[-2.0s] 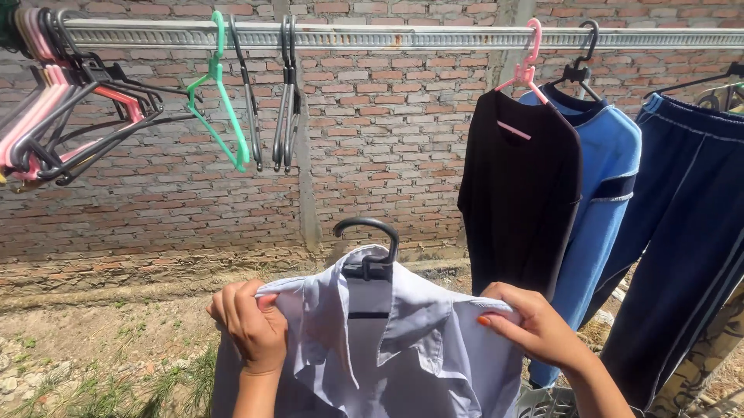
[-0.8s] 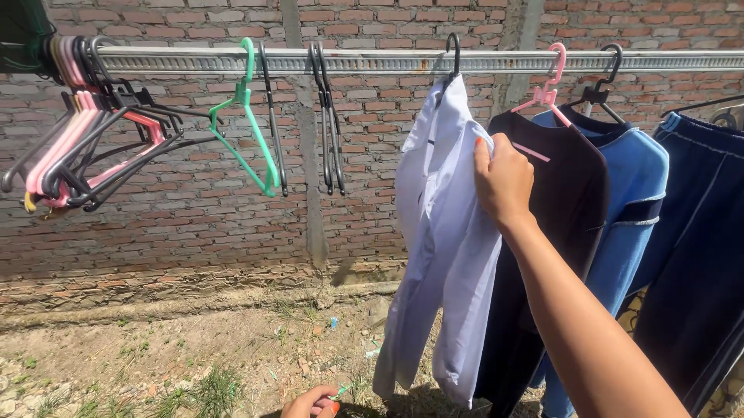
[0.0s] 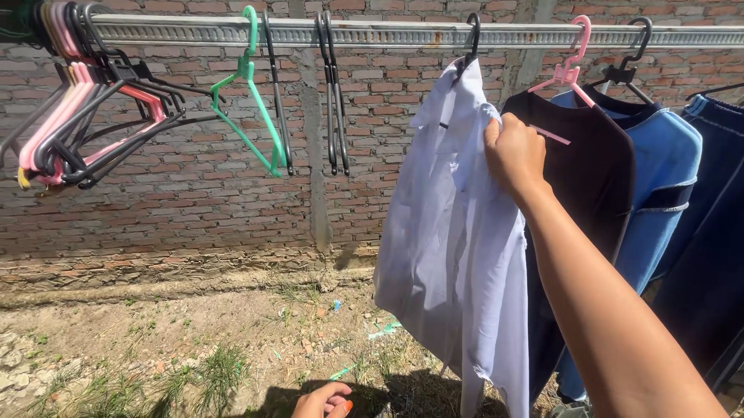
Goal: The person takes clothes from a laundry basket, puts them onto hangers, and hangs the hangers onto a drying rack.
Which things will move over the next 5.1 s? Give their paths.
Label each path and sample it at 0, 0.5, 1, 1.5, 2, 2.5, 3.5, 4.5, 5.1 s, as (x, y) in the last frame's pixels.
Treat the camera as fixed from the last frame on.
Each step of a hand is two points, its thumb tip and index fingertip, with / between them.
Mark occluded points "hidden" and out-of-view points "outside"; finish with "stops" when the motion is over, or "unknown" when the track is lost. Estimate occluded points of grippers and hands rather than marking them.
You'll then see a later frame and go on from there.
pale lavender button-up shirt: (456, 232) (494, 235) (512, 254) stops
black plastic shirt hanger: (467, 60) (503, 79) hidden hidden hidden hidden hidden (520, 100) (520, 100)
left hand: (346, 403)/(346, 393) outside/(344, 415) outside outside outside outside (579, 377)/(586, 352) (436, 390)/(425, 360) (336, 354)/(328, 350)
right hand: (492, 122)/(501, 137) (545, 127)/(555, 140) (593, 278)/(600, 242) outside outside outside outside (449, 380)/(446, 365) (471, 351)/(473, 342)

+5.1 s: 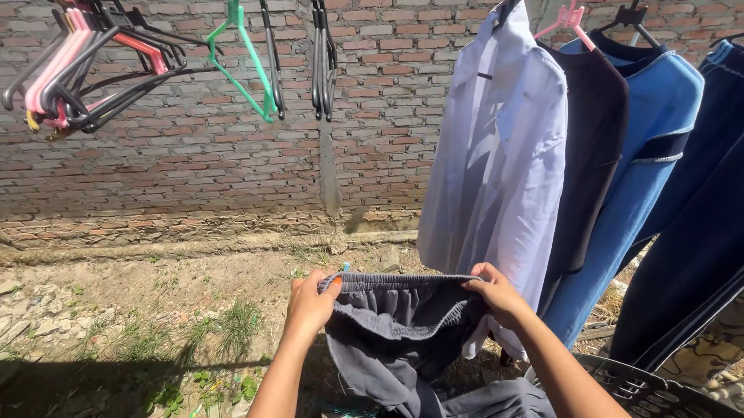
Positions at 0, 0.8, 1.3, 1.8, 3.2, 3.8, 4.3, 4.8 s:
gray elastic-waist pants: (401, 343) (397, 339) (424, 339) (383, 314) (376, 302) (375, 327) (355, 340) (368, 347)
black plastic hanger: (330, 58) (330, 58) (330, 58) (330, 58) (330, 58) (330, 58) (348, 51) (411, 117)
left hand: (337, 280)/(331, 277) (329, 296)/(314, 299) (406, 297)/(396, 252) (327, 233)/(339, 229) (306, 216)/(303, 205) (350, 249)/(353, 247) (333, 271)/(339, 263) (349, 288)/(353, 274)
right hand: (466, 286)/(469, 278) (458, 257)/(447, 247) (410, 284)/(406, 252) (402, 382)/(416, 345) (448, 274)/(437, 271) (407, 161)/(396, 148) (362, 66)/(357, 75) unknown

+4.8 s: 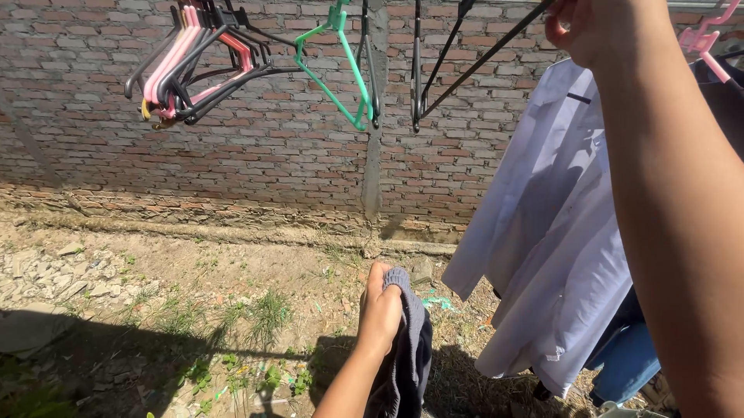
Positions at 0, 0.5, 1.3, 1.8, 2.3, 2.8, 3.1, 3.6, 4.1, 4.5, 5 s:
gray elastic-waist pants: (405, 348) (410, 357) (440, 372) (422, 364) (441, 363) (478, 332) (470, 332) (452, 318) (559, 322) (719, 351) outside
black plastic hanger: (478, 128) (517, 183) (550, 306) (481, 321) (461, 277) (512, 235) (491, 231) (485, 232) (643, 244) outside outside
left hand: (393, 288)/(397, 276) (418, 289)/(402, 278) (434, 269)/(416, 288) (403, 257)/(393, 279) (361, 271)/(361, 263) (404, 273)/(407, 242) (401, 253)/(388, 243) (390, 255)/(377, 246) (529, 263)/(525, 253) (681, 309)/(654, 268) (617, 290)/(600, 250)

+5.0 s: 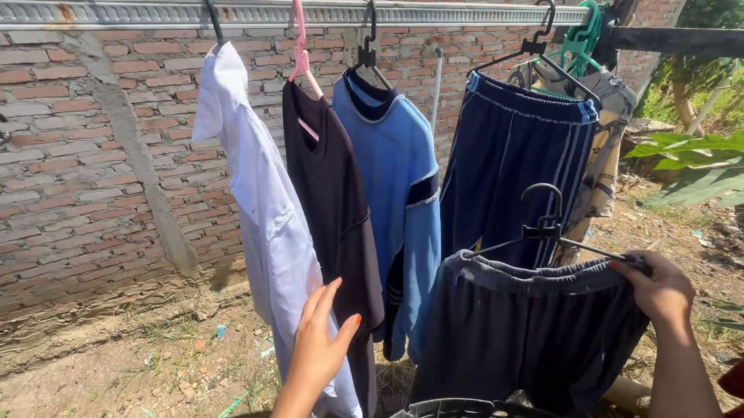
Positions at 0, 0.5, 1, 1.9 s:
gray elastic-waist pants: (529, 337) (519, 258) (488, 180) (501, 211)
black plastic hanger: (543, 238) (516, 100) (502, 52) hidden
left hand: (358, 318)/(336, 281) (348, 341)/(339, 313) (341, 354)/(334, 332) (338, 387)/(334, 365)
right hand: (616, 264)/(622, 259) (572, 133)/(583, 135) (539, 91)/(546, 91) (521, 185)/(535, 162)

